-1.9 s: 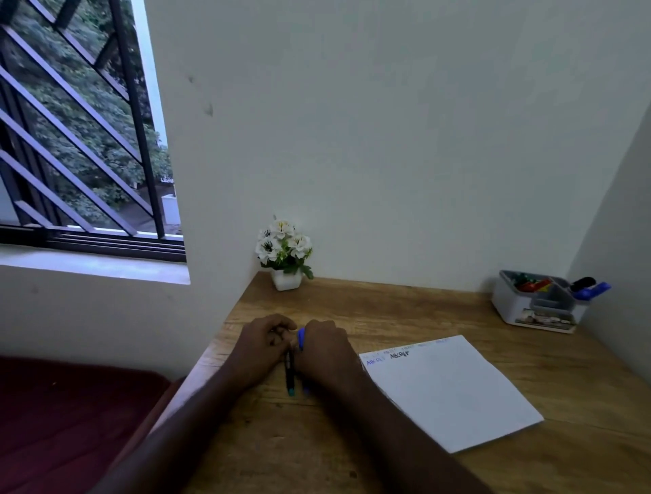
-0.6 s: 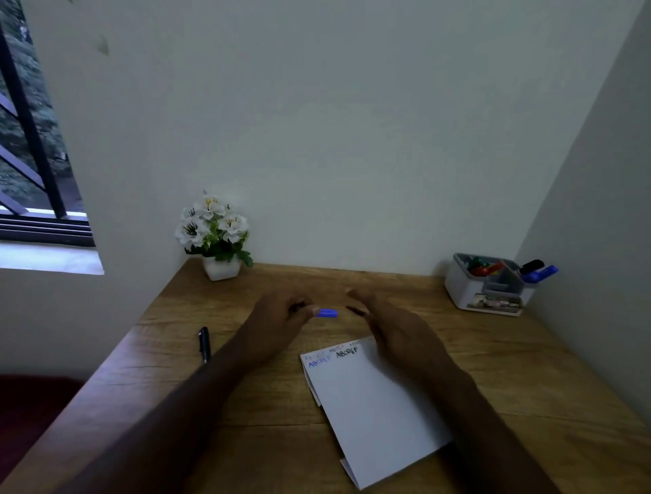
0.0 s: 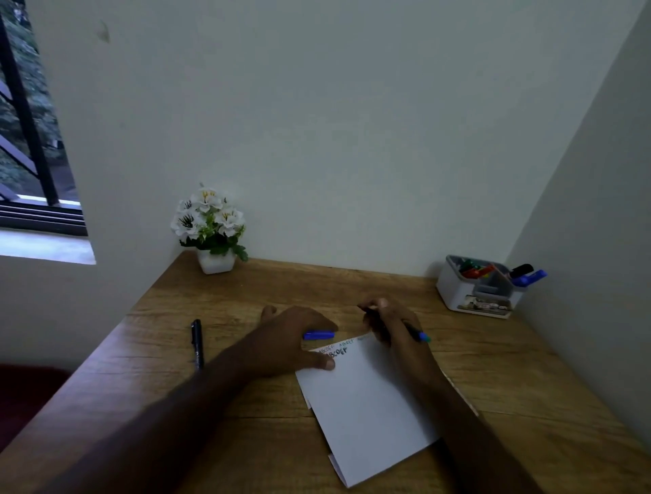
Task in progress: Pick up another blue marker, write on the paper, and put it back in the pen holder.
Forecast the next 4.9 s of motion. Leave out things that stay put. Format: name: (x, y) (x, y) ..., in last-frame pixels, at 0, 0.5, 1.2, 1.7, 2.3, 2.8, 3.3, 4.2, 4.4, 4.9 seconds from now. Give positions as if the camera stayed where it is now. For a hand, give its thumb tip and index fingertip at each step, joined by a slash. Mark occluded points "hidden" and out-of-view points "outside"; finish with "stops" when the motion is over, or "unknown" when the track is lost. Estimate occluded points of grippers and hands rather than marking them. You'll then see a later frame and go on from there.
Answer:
blue marker with dark barrel: (397, 324) (390, 339) (386, 335) (388, 334) (386, 334) (387, 334) (389, 334) (395, 329) stops
left hand: (338, 359)/(336, 324) (333, 367)/(342, 342) stops
right hand: (381, 301)/(361, 315) (355, 347)/(363, 350) (355, 343)/(368, 351) (356, 341)/(369, 350) (355, 341)/(369, 350) (356, 342)/(371, 350) (358, 341)/(373, 350) (363, 335)/(376, 345) stops

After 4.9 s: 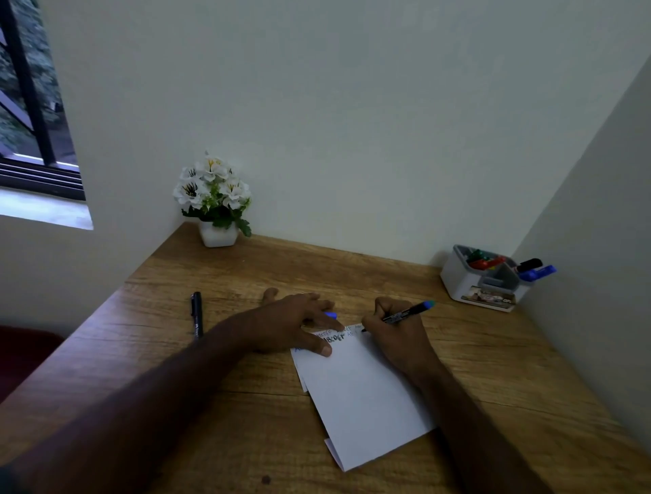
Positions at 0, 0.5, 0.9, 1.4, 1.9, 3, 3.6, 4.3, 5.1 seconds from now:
blue marker with dark barrel: (400, 316) (402, 314) (401, 316) (403, 315) (405, 317) (402, 309) (391, 293) (528, 245) (533, 258)
blue marker cap: (331, 315) (330, 315) (331, 316) (331, 316) (325, 317) (349, 309) (360, 297) (561, 244) (538, 253)
left hand: (334, 347)/(343, 323) (334, 348)/(343, 324) (335, 348)/(344, 324) (335, 347)/(344, 323) (322, 310)/(323, 297) (343, 309)/(349, 308) (350, 305)/(348, 295) (450, 263)/(442, 267) (468, 265)/(458, 267)
right hand: (367, 322)/(381, 330) (369, 319)/(383, 328) (369, 321)/(384, 328) (370, 320)/(383, 328) (375, 309)/(377, 318) (363, 302)/(378, 314) (350, 302)/(353, 301) (548, 240)/(547, 241) (523, 256)/(526, 244)

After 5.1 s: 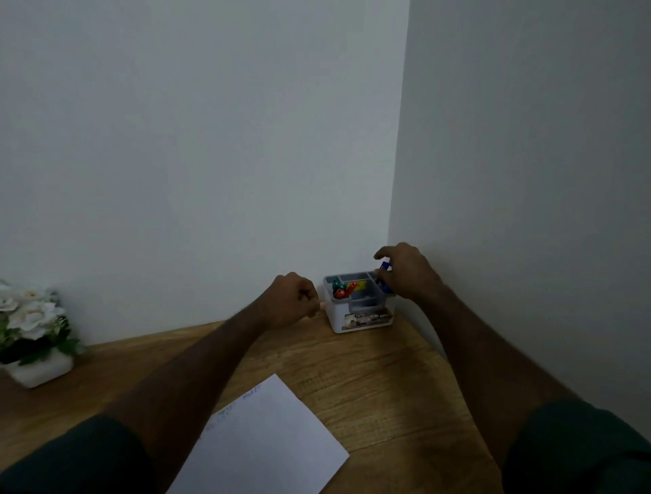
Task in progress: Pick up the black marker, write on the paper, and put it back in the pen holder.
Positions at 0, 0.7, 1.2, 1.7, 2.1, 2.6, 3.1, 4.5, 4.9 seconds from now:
black marker with green end: outside outside outside (154, 416) (241, 389) (236, 389) (258, 366) (279, 383) (279, 382)
black marker cap: hidden hidden outside (148, 411) (227, 388) (216, 401) (167, 430) (208, 433) (211, 432)
white paper with writing: (254, 451) (254, 451) (254, 451) (254, 451) (254, 451) (254, 451) (254, 451) outside outside
left hand: (321, 302)/(316, 307) (166, 382)/(155, 396) outside (103, 426)/(111, 394) (208, 394)/(213, 390) (209, 406)/(227, 391) (184, 419)/(204, 380) (197, 453)/(223, 412) (204, 451)/(223, 411)
right hand: (377, 271)/(378, 258) (191, 376)/(186, 377) outside (157, 412)/(154, 415) (248, 385)/(247, 384) (226, 356)/(223, 394) (266, 334)/(243, 360) (254, 400)/(258, 411) (253, 399)/(259, 408)

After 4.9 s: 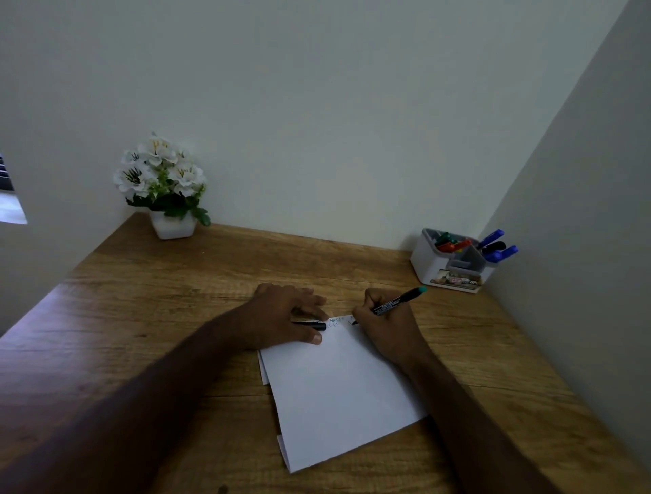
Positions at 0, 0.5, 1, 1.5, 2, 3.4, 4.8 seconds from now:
left hand: (323, 336)/(329, 312) (323, 336)/(329, 313) (323, 336)/(329, 312) (323, 336)/(329, 313) (323, 337)/(329, 313) (324, 335)/(330, 312) (316, 328)/(317, 318)
right hand: (359, 311)/(373, 319) (358, 310)/(373, 318) (359, 310)/(371, 319) (362, 308)/(375, 317) (362, 308)/(376, 316) (364, 307)/(376, 316) (374, 296)/(369, 301)

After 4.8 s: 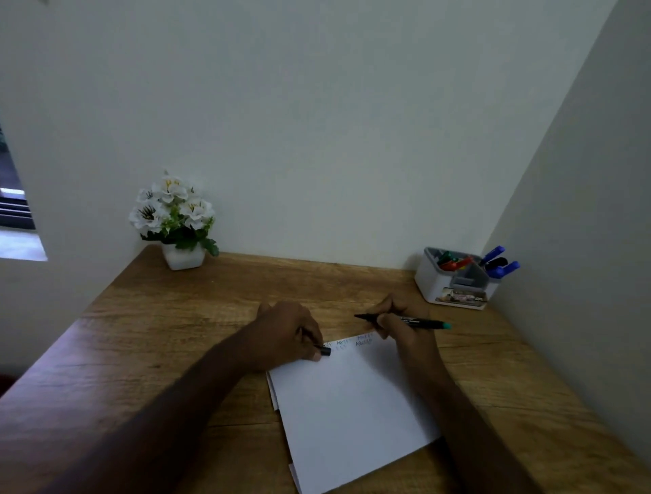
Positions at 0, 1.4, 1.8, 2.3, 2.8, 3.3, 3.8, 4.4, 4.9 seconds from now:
black marker with green end: (405, 322) (386, 320) (381, 320) (384, 282) (379, 296) (482, 220) (456, 246) (449, 257) (449, 257)
black marker cap: (319, 346) (342, 323) (343, 322) (363, 307) (405, 291) (507, 209) (464, 238) (453, 252) (453, 252)
left hand: (324, 353)/(324, 342) (337, 321)/(338, 323) (338, 322)/(338, 323) (338, 312)/(341, 319) (349, 287)/(349, 300) (410, 265)/(403, 272) (411, 267)/(404, 273) (344, 328)/(339, 335) (334, 368)/(325, 339)
right hand: (379, 318)/(374, 324) (351, 320)/(362, 326) (350, 321)/(360, 324) (372, 295)/(362, 290) (385, 287)/(388, 287) (488, 205)/(494, 208) (446, 239)/(452, 243) (374, 324)/(378, 329) (352, 352)/(357, 359)

